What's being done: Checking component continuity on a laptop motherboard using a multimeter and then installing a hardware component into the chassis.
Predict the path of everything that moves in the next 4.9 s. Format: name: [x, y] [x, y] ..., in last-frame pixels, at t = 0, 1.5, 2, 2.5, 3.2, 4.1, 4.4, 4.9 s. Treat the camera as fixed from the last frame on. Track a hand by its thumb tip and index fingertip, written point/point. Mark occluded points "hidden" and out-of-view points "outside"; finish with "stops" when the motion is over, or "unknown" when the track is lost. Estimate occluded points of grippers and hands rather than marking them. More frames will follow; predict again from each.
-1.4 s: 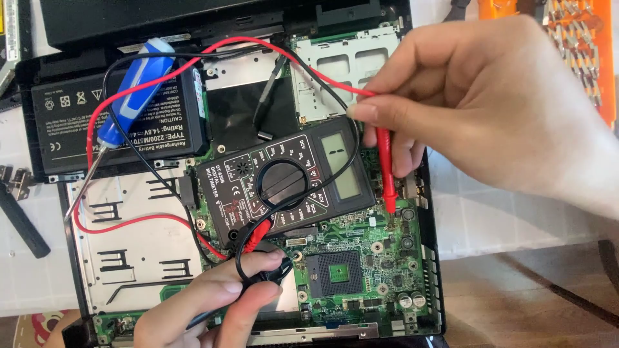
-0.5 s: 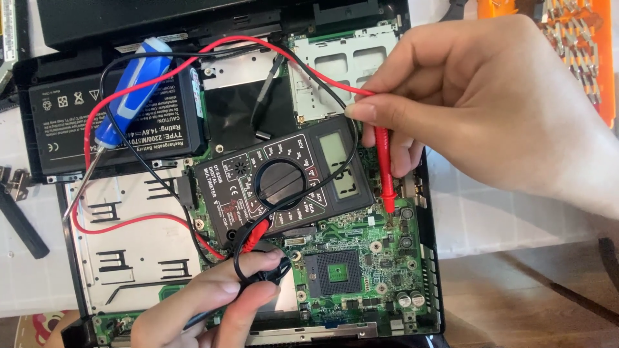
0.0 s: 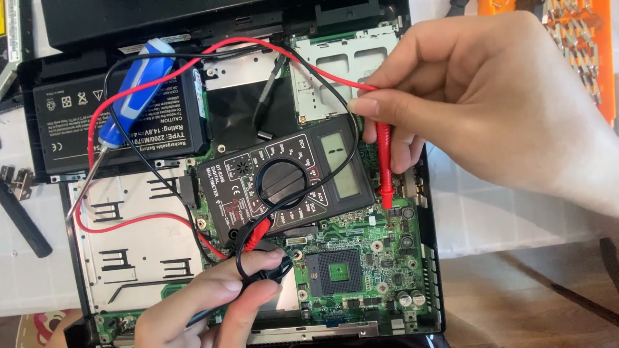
red multimeter probe: [384, 158] [384, 163] [386, 162] [417, 78] [394, 83] [394, 89] stops
left hand: [263, 287]/[237, 296] [264, 289]/[239, 294] [265, 290]/[239, 292] [267, 288]/[244, 290] [267, 299]/[249, 288] [269, 287]/[243, 284] [270, 287]/[246, 286] [272, 291]/[248, 285]
right hand: [355, 105]/[370, 120] [357, 111]/[374, 124] [362, 104]/[371, 112] [399, 4]/[393, 39] [391, 4]/[397, 13] [387, 11]/[397, 19] [384, 11]/[398, 22] [389, 9]/[396, 19]

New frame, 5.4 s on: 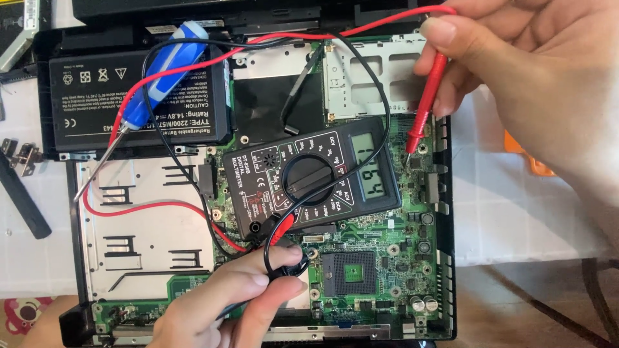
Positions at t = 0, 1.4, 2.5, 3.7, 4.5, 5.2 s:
red multimeter probe: [427, 97] [427, 97] [453, 105] [428, 91] stops
right hand: [437, 18]/[429, 26] [439, 18]/[435, 23] [447, 2]/[446, 35] [441, 6]/[451, 21] [442, 6]/[442, 33] [441, 5]/[448, 32]

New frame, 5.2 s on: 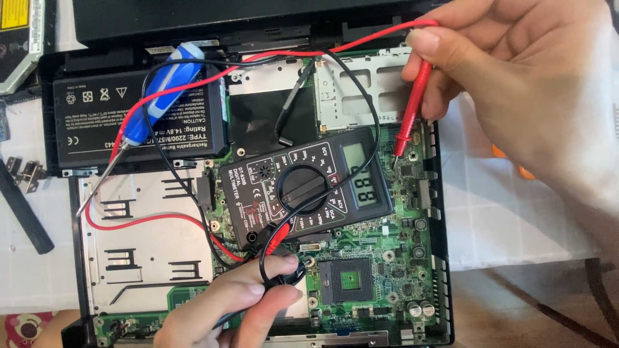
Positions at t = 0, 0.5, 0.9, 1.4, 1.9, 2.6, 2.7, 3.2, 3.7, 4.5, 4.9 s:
black digital multimeter: [305, 188] [305, 188] [305, 188] [305, 188] [305, 188] [305, 188] [305, 188] [305, 188] [305, 188] [305, 188] [319, 196]
red multimeter probe: [413, 103] [415, 104] [417, 104] [419, 105] [421, 105] [453, 208] hidden hidden hidden hidden hidden
black multimeter probe: [274, 281] [274, 282] [275, 282] [277, 281] [277, 281] outside hidden hidden hidden hidden hidden
left hand: [282, 305]/[267, 294] [278, 298]/[264, 296] [280, 297]/[263, 296] [278, 291]/[259, 293] [278, 290]/[257, 280] outside unknown
right hand: [419, 26]/[427, 51] [420, 27]/[425, 56] [421, 29]/[424, 49] [421, 32]/[435, 42] [421, 31]/[438, 43] [423, 36]/[426, 50] [336, 115]/[338, 96] unknown

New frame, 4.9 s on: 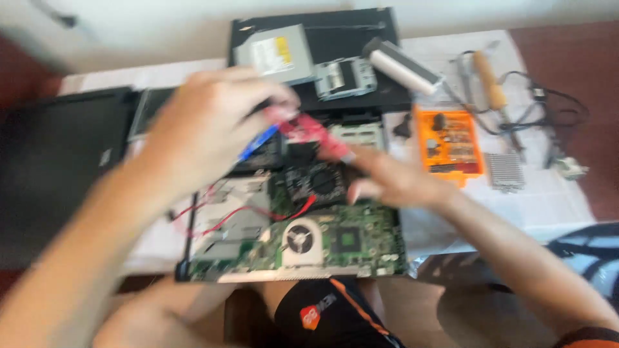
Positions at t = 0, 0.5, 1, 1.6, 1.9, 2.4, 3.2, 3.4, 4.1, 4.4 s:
black digital multimeter: [327, 184] [428, 113] outside outside outside hidden hidden hidden hidden hidden
red multimeter probe: [314, 133] hidden hidden outside outside hidden hidden hidden hidden hidden
short black wrapped cable with connector: [316, 145] [316, 145] [316, 145] [316, 145] [316, 145] [316, 145] [316, 145] [319, 143] [328, 136] [333, 133]
left hand: [290, 112]/[294, 106] outside unknown
right hand: [343, 202]/[325, 148] [457, 123]/[468, 56] outside outside outside [394, 85]/[390, 74] [356, 146]/[346, 136] [372, 132]/[365, 124] [407, 123]/[396, 134] [403, 135]/[398, 145]

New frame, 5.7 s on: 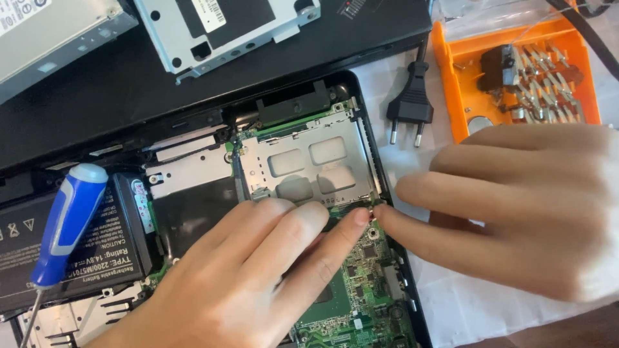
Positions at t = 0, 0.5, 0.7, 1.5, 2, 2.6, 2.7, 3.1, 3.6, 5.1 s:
short black wrapped cable with connector: [240, 184] [237, 182] [239, 185] [242, 191] [233, 185] [245, 172] [251, 177] [266, 188] hidden hidden
left hand: [357, 287]/[360, 206] [342, 251]/[357, 211] [340, 250]/[363, 209] [350, 255]/[366, 217] [353, 246]/[364, 230] [356, 244]/[375, 217] [355, 246]/[373, 221] [370, 235]/[386, 226] [375, 252]/[386, 239] outside/[180, 338]
right hand: [418, 216]/[394, 211] [421, 199]/[384, 207] [421, 156]/[389, 194] [408, 227]/[402, 209] [424, 219]/[396, 217] [453, 143]/[413, 172] [465, 135]/[422, 167] [464, 166]/[439, 200] [462, 145]/[423, 170] [386, 74]/[357, 78]

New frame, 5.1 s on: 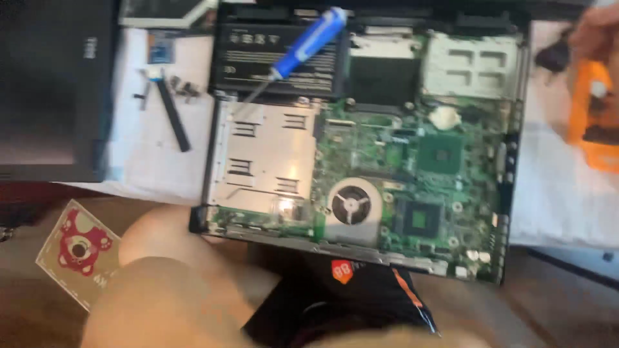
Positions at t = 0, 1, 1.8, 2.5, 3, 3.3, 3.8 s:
blue and white screwdriver: [287, 63] [287, 63] [287, 63] [287, 63] [287, 63] [319, 41] [295, 57]
left hand: [370, 158]/[385, 117] [409, 93]/[421, 74] [400, 73]/[427, 50] [404, 81]/[412, 66] [406, 93]/[411, 81] [380, 26]/[382, 11] [320, 6]/outside
right hand: [547, 29]/[517, 32] [426, 144]/[425, 98] [421, 147]/[415, 93] [425, 144]/[419, 100] [444, 101]/[446, 79] [474, 90]/[478, 61] [446, 12]/outside

